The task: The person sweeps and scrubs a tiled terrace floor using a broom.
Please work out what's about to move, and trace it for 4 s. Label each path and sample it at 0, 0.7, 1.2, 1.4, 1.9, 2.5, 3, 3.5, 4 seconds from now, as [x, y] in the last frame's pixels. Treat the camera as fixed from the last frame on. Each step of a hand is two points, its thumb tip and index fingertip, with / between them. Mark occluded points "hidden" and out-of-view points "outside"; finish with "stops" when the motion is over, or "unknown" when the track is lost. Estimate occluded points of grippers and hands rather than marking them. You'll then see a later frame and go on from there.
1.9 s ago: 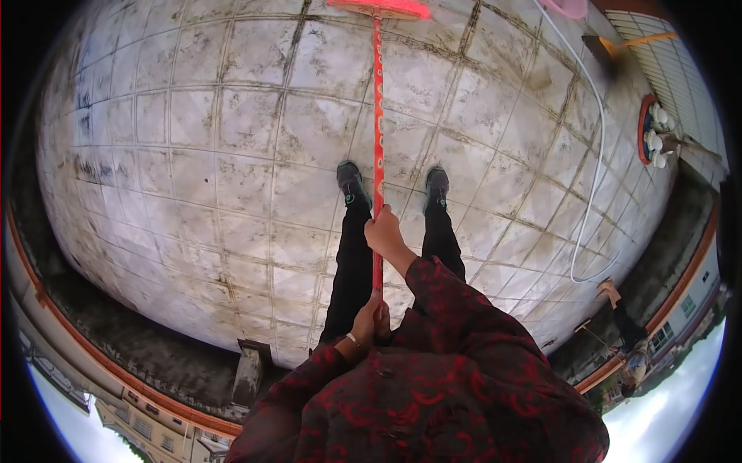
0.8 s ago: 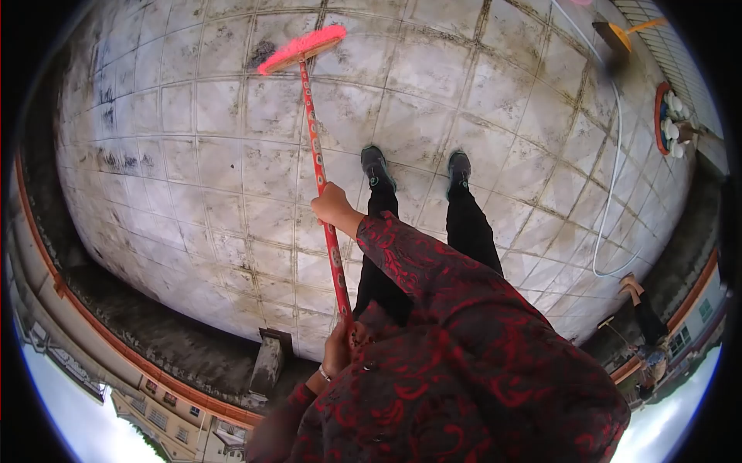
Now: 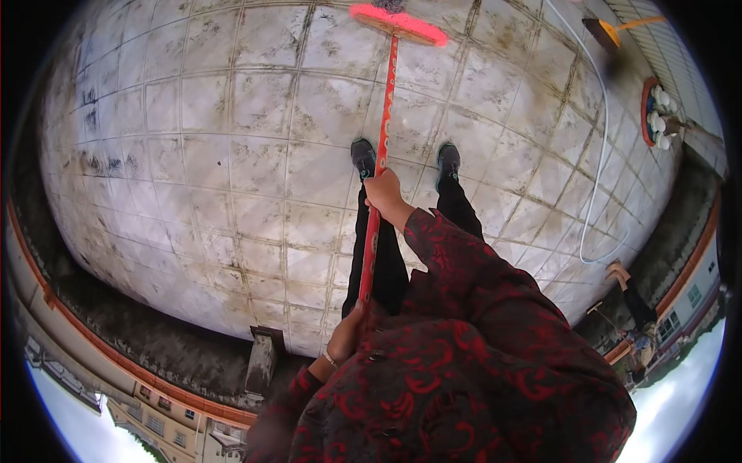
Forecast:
broom with pink bristles and red handle: [385, 127] [319, 121] [295, 111] [327, 99] outside outside outside outside hidden
left hand: [358, 297]/[373, 310] [307, 320]/[326, 331] [296, 283]/[310, 309] [303, 276]/[312, 306] [393, 115]/[401, 149] [413, 0]/[441, 19] [441, 0]/[477, 20] outside outside
right hand: [370, 181]/[374, 180] [304, 187]/[314, 184] [300, 160]/[306, 161] [321, 148]/[325, 150] [405, 40]/[407, 43] outside outside outside outside

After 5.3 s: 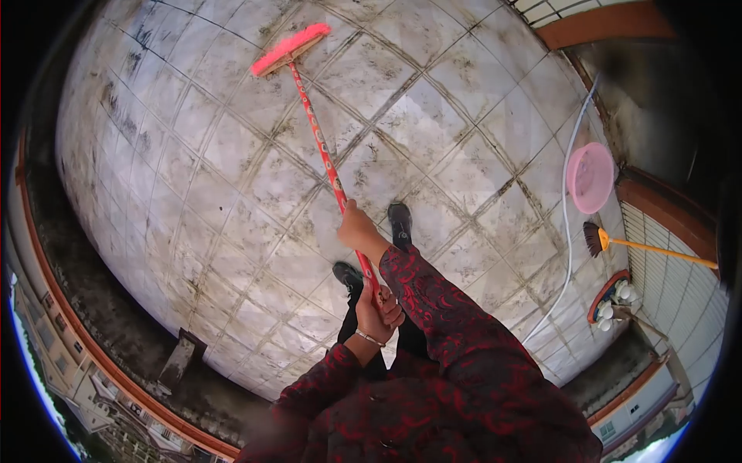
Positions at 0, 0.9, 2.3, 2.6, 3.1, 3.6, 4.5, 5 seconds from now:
broom with pink bristles and red handle: [320, 141] [370, 69] [378, 127] [331, 204] [274, 311] [259, 365] [238, 394] [236, 402]
left hand: [365, 280]/[383, 300] [387, 168]/[396, 194] [383, 246]/[391, 269] [341, 352]/[351, 371] [304, 424]/[319, 439] [294, 419]/[306, 430] [269, 415]/[266, 405] [261, 418]/[261, 409]
right hand: [345, 226]/[352, 212] [378, 113]/[383, 108] [381, 189]/[386, 186] [336, 299]/[346, 293] [288, 385]/[296, 378] [304, 371]/[311, 355] [319, 373]/[318, 360] [304, 373]/[303, 356]

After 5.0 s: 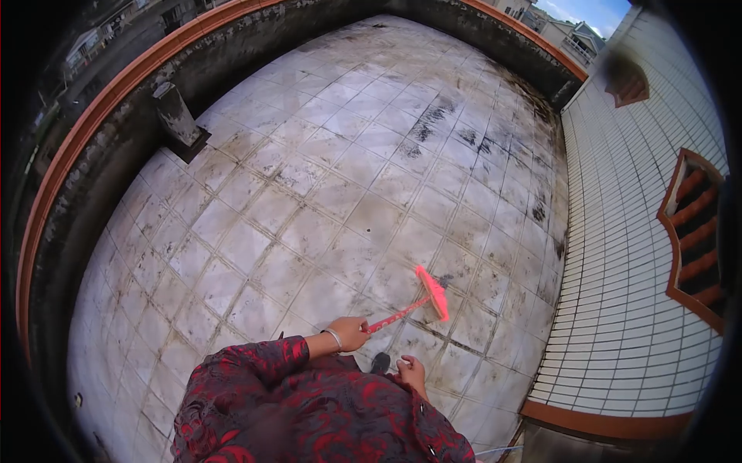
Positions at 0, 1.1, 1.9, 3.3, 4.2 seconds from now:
broom with pink bristles and red handle: [398, 316] [469, 297] [477, 284] [469, 286] [459, 282]
left hand: [369, 337]/[364, 332] [335, 457]/[327, 451] outside outside outside
right hand: [398, 362]/[403, 357] [491, 271]/[491, 265] [510, 238]/[507, 238] [496, 246]/[496, 243] [481, 240]/[479, 234]

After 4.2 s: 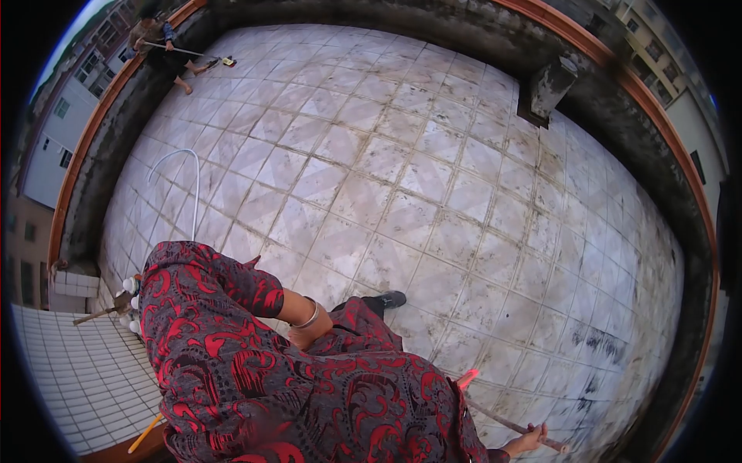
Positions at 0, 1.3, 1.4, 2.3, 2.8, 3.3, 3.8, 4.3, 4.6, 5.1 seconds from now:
broom with pink bristles and red handle: [501, 419] [503, 415] [505, 416] [517, 430] [514, 438] [503, 443] [472, 436] [461, 417] [460, 420] [462, 430]
left hand: [289, 356]/[311, 346] [348, 307]/[358, 300] [344, 302]/[355, 297] [352, 305]/[352, 298] [360, 348]/[361, 340] [309, 373]/[314, 366] [249, 425]/[261, 422] [228, 442]/[232, 433] [208, 445]/[216, 424] [227, 450]/[231, 430]
right hand: [541, 428]/[544, 425] [526, 436]/[531, 434] [527, 435]/[532, 434] [529, 431]/[532, 429] [518, 434]/[524, 430] [522, 441]/[525, 440] [519, 450]/[523, 446] [482, 407]/[486, 402] [478, 410]/[480, 404] [491, 427]/[494, 420]

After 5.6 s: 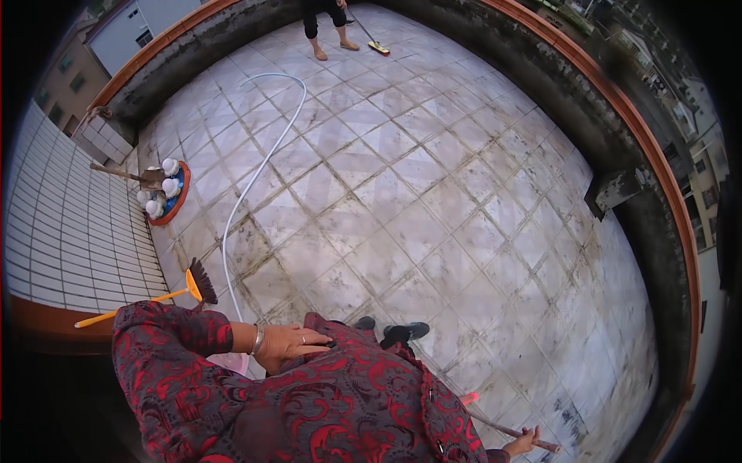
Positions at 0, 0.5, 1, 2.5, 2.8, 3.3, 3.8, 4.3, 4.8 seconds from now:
left hand: [279, 376]/[331, 350] [282, 357]/[334, 348] [281, 372]/[335, 351] [286, 375]/[335, 351] [287, 374]/[340, 353] [285, 378]/[341, 359] [285, 382]/[341, 360] [291, 378]/[343, 357] unknown
right hand: [534, 431]/[539, 427] [531, 442]/[536, 437] [532, 439]/[538, 435] [532, 437]/[539, 433] [532, 440]/[538, 436] stops

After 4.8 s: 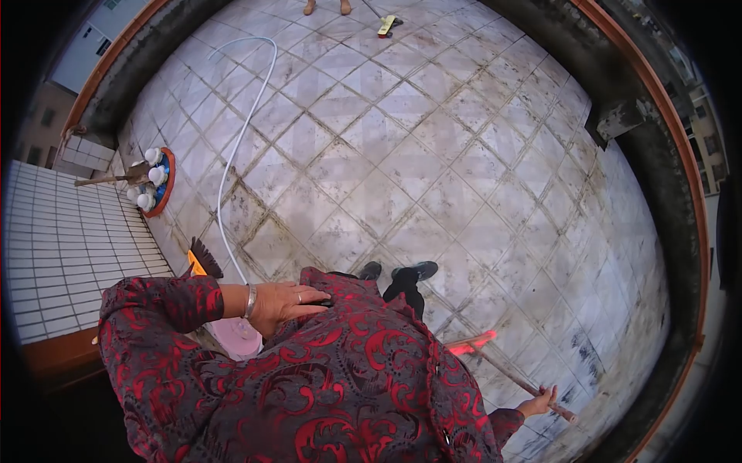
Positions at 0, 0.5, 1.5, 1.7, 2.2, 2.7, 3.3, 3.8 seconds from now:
broom with pink bristles and red handle: [508, 373] [512, 374] [511, 368] [512, 371] [512, 371] [525, 376] [524, 384] [513, 389]
right hand: [551, 391]/[556, 387] [552, 385]/[554, 380] [549, 383]/[557, 378] [548, 387]/[556, 382] [547, 387]/[555, 382] [547, 380]/[553, 376] [542, 384]/[548, 380] [532, 407]/[538, 405]

